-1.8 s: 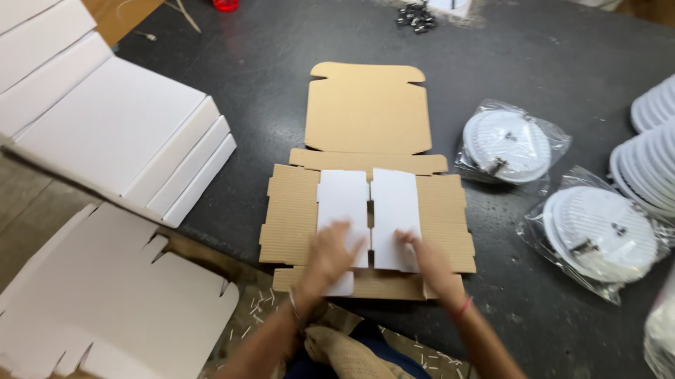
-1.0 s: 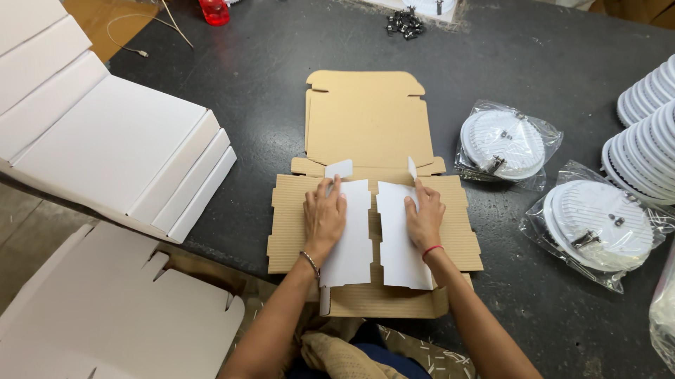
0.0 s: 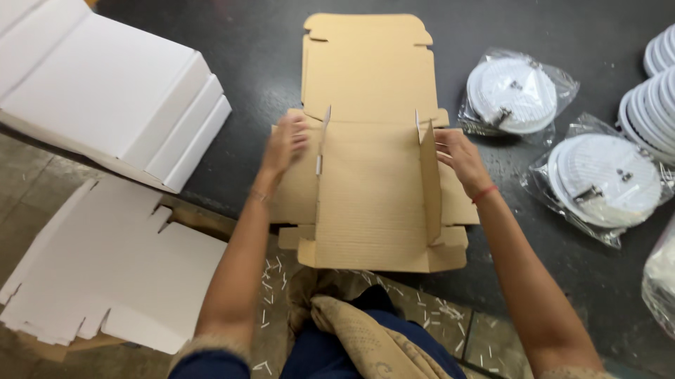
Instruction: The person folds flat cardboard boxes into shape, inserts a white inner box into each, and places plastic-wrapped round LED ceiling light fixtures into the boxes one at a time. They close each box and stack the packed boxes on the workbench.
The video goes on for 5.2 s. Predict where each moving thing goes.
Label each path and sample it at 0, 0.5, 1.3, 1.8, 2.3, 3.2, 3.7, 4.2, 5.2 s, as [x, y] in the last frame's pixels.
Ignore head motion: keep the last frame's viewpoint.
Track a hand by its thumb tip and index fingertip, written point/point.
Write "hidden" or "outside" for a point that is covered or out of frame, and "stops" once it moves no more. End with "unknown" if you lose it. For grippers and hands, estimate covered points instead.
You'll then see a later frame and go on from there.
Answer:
brown and white cardboard box: [371, 153] [372, 159] [381, 141] [386, 140] [394, 125] [396, 130] [398, 129] [399, 128] [397, 137]
left hand: [288, 114]/[305, 116] [360, 285]/[345, 258] [328, 213]/[325, 191] [319, 89]/[339, 98] [328, 107]/[339, 118] [349, 148]/[340, 129] [360, 148]/[339, 129] [360, 148]/[339, 129] [338, 160]/[336, 134]
right hand: [450, 133]/[433, 138] [398, 296]/[399, 271] [415, 229]/[406, 222] [410, 224]/[406, 219] [414, 225]/[410, 219] [391, 233]/[356, 210] [390, 234]/[365, 216] [387, 232]/[363, 212] [349, 258]/[350, 217]

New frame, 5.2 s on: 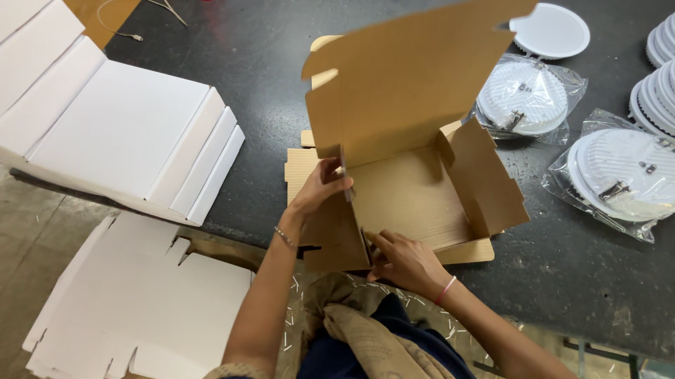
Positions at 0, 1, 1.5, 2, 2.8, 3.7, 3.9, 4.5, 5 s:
brown and white cardboard box: [406, 153] [395, 170] [396, 165] [399, 168] [398, 165] [397, 167] [395, 166] [413, 165] [403, 160]
left hand: [350, 180]/[344, 155] [353, 216]/[337, 180] [362, 211]/[338, 179] [367, 208]/[339, 181] [358, 212]/[334, 185] [365, 202]/[337, 184] [354, 197]/[334, 185] [417, 242]/[399, 212] [405, 225]/[393, 216]
right hand: [371, 278]/[367, 236] [373, 228]/[356, 211] [369, 251]/[362, 219] [370, 241]/[363, 218] [375, 221]/[362, 220] [377, 239]/[374, 232] [371, 260]/[382, 234] [442, 238]/[429, 221] [417, 229]/[431, 224]

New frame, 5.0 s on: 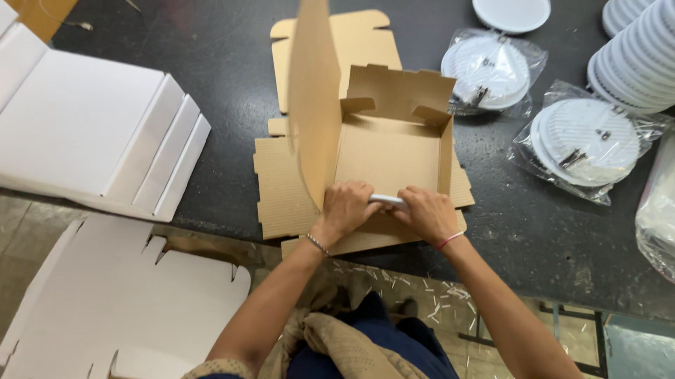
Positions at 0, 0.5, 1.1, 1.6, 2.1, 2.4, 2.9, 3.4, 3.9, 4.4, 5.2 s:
brown and white cardboard box: [374, 142] [367, 120] [375, 118] [361, 112] [364, 109] [363, 118] [358, 122] [359, 126] [376, 135] [373, 118] [373, 118]
plastic-wrapped round LED light: [589, 139] [589, 139] [589, 139] [589, 139] [589, 139] [589, 139] [589, 139] [571, 144] [460, 164] [377, 168] [378, 172]
left hand: [380, 207]/[368, 199] [349, 170]/[334, 150] [379, 206]/[351, 189] [346, 179]/[329, 175] [364, 184]/[354, 180] [362, 182]/[348, 187] [411, 189]/[386, 169] [374, 224]/[366, 195] [390, 228]/[383, 219] [307, 199]/[306, 180] [260, 197]/[245, 185]
right hand: [391, 210]/[406, 204] [461, 160]/[435, 143] [425, 166]/[402, 156] [393, 146]/[376, 141] [388, 176]/[381, 157] [366, 182]/[377, 166] [429, 153]/[439, 131] [536, 173]/[548, 147] [489, 164]/[490, 130] [386, 218]/[383, 199] [447, 90]/[463, 74]

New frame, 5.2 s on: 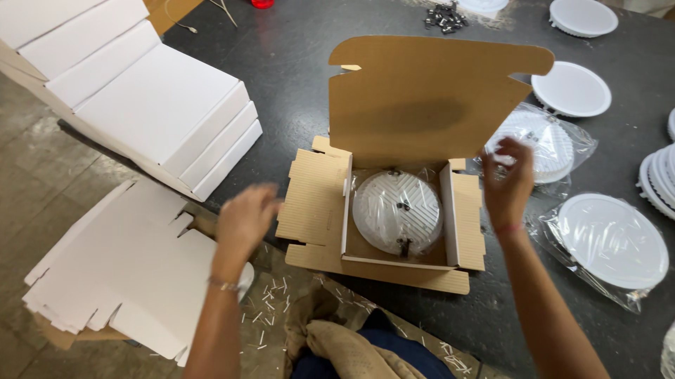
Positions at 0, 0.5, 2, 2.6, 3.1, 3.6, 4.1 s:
brown and white cardboard box: [406, 163] [406, 160] [406, 161] [410, 139] [411, 139] [414, 138] [413, 147]
left hand: [283, 203]/[274, 190] [362, 110]/[351, 88] [359, 163]/[326, 106] [346, 92]/[345, 96] [357, 82]/[355, 75] [359, 91]/[356, 80] [358, 150]/[357, 122]
right hand: [484, 153]/[502, 142] [474, 127]/[489, 111] [491, 160]/[498, 133] [505, 110]/[498, 104] [497, 104]/[493, 106] [499, 109]/[499, 89] [477, 159]/[487, 139]

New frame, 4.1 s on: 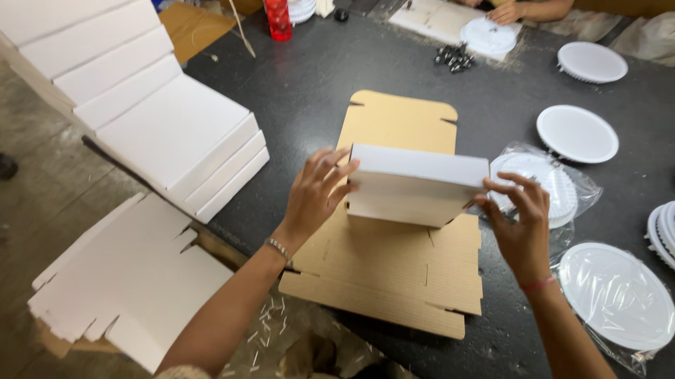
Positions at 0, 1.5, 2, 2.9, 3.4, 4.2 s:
brown and white cardboard box: [413, 187] [392, 249] [309, 175] [169, 116] stops
brown and white cardboard box: [390, 234] [390, 234] [401, 204] [361, 200] [382, 202] [398, 204]
left hand: [358, 187]/[358, 161] [380, 265]/[373, 255] [250, 230]/[254, 213] [199, 175]/[153, 142] [237, 210]/[217, 193] [292, 252]/[278, 236]
right hand: [476, 203]/[487, 185] [477, 239]/[465, 236] [395, 260]/[410, 229] [343, 280]/[342, 275] [381, 268]/[397, 236] [467, 293]/[493, 279]

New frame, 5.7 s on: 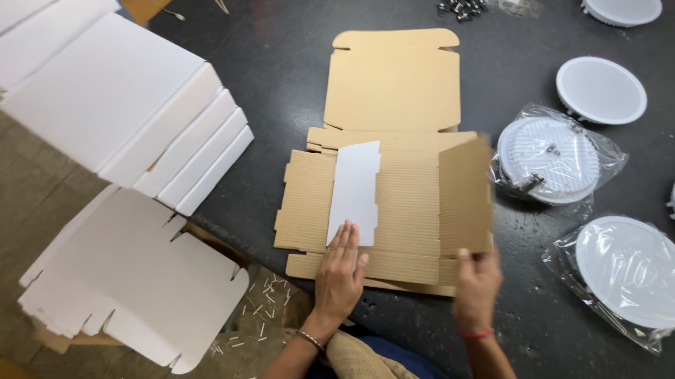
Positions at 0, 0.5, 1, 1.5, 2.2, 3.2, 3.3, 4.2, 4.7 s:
brown and white cardboard box: [395, 163] [388, 167] [390, 175] [389, 176] [388, 181] [390, 181] [392, 178] [393, 177] [384, 194]
left hand: [365, 256]/[354, 226] [351, 221]/[362, 219] [346, 161]/[337, 152] [366, 174]/[364, 162] [334, 130]/[348, 152] [353, 292]/[354, 263] [350, 282]/[352, 254] [320, 144]/[334, 142] [302, 177]/[322, 171]
right hand: [463, 251]/[469, 234] [421, 225]/[410, 219] [440, 174]/[450, 163] [428, 185]/[428, 167] [453, 150]/[439, 161] [413, 317]/[416, 294] [408, 316]/[410, 293] [417, 275]/[410, 271] [414, 318]/[407, 307]

